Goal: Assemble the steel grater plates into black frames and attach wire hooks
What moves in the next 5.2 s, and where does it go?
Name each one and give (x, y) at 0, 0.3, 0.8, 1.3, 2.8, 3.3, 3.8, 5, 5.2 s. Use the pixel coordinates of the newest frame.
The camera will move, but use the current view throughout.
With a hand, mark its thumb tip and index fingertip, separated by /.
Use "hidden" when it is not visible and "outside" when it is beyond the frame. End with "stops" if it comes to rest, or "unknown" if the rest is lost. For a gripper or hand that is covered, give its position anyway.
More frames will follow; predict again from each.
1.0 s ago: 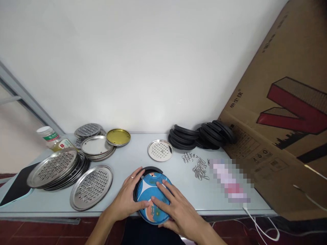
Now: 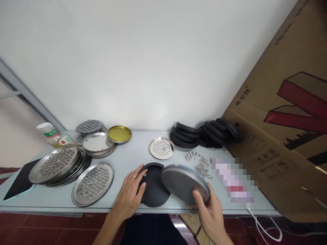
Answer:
steel plate with grater insert: (185, 185) (169, 198) (165, 189) (162, 188) (164, 188) stops
round black plastic frame: (153, 185) (149, 180) (147, 183) (144, 185) (146, 181) stops
left hand: (143, 184)/(148, 170) (146, 189)/(146, 169) (147, 210)/(144, 170) (149, 211)/(145, 169) (151, 202)/(148, 173) stops
right hand: (192, 188)/(189, 181) (182, 183)/(182, 178) (174, 180)/(176, 171) (165, 181)/(172, 170) (206, 188)/(211, 178) (229, 194)/(235, 189) (229, 195)/(234, 189) (229, 195)/(234, 189) (228, 194)/(238, 186)

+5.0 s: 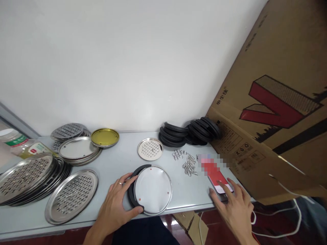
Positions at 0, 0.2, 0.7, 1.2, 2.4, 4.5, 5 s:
steel plate with grater insert: (153, 190) (153, 190) (153, 189) (180, 174) (148, 183) hidden hidden
round black plastic frame: (133, 185) (132, 185) (132, 188) (142, 182) (125, 169) stops
smartphone in light blue case: outside outside outside outside outside (109, 220) (104, 228)
left hand: (139, 206)/(136, 177) (139, 206)/(136, 177) (142, 209)/(136, 177) (135, 206)/(132, 186) (135, 181)/(132, 169) unknown
right hand: (213, 189)/(218, 183) (213, 189)/(221, 180) (158, 183)/(165, 171) (184, 172)/(185, 171) (161, 186)/(160, 175) (115, 211)/(114, 193) (118, 209)/(107, 202)

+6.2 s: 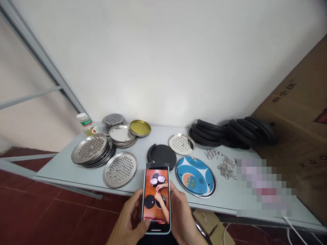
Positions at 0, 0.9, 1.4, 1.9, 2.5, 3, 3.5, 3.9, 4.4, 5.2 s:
smartphone in light blue case: (157, 200) (158, 199) (160, 196) (159, 197) (160, 198) (160, 197) (160, 197) (161, 197) stops
left hand: (147, 215)/(142, 190) (155, 219)/(149, 187) (148, 214)/(145, 189) (150, 216)/(146, 189) (147, 220)/(144, 191) (152, 220)/(147, 189) (153, 220)/(148, 189) (150, 223)/(144, 190) (152, 223)/(146, 189) (154, 218)/(149, 189)
right hand: (171, 186)/(162, 189) (173, 183)/(164, 186) (175, 183)/(164, 178) (175, 183)/(162, 176) (176, 182)/(162, 178) (175, 183)/(162, 176) (175, 183)/(162, 177) (175, 183)/(163, 177) (175, 183)/(163, 175) (176, 183)/(168, 191)

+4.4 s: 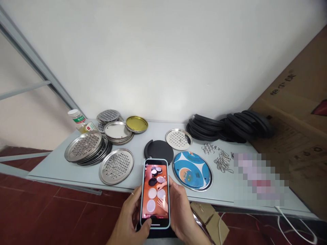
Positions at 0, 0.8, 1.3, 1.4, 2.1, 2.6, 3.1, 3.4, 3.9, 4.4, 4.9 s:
left hand: (148, 218)/(142, 185) (150, 214)/(146, 185) (150, 212)/(146, 184) stops
right hand: (171, 178)/(159, 171) (172, 179)/(164, 187) (172, 179)/(164, 186) (172, 179)/(163, 182) (173, 178)/(161, 172) (172, 178)/(161, 172) (172, 177)/(159, 173) (172, 177)/(160, 172) stops

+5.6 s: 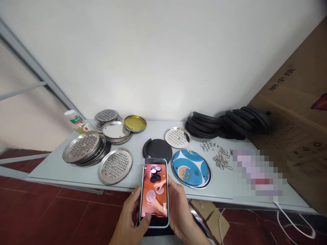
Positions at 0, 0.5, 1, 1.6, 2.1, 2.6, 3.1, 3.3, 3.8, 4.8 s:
left hand: (148, 210)/(143, 184) (149, 210)/(144, 184) (149, 212)/(143, 185) (151, 220)/(141, 186) (151, 219)/(142, 186) (152, 219)/(142, 186) (151, 218)/(141, 186) (150, 213)/(142, 184) (147, 213)/(141, 186) (148, 214)/(141, 186)
right hand: (170, 177)/(162, 183) (170, 177)/(161, 173) (169, 176)/(158, 170) (169, 177)/(159, 170) (169, 177)/(159, 171) (170, 177)/(160, 171) (169, 178)/(160, 171) (168, 177)/(159, 171) (168, 178)/(157, 179) (170, 179)/(159, 184)

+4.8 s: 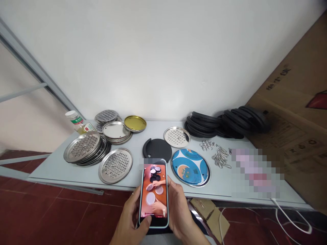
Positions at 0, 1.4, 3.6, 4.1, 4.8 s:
blue printed round metal plate: (190, 167) (190, 167) (185, 164) (222, 161) (245, 173)
smartphone in light blue case: (154, 193) (151, 194) hidden hidden (63, 160)
left hand: (148, 212)/(141, 185) (137, 204)/(136, 187) unknown
right hand: (169, 176)/(159, 181) (164, 179)/(154, 188) (182, 179)/(188, 149) (233, 161)/(220, 148) (281, 180)/(248, 160)

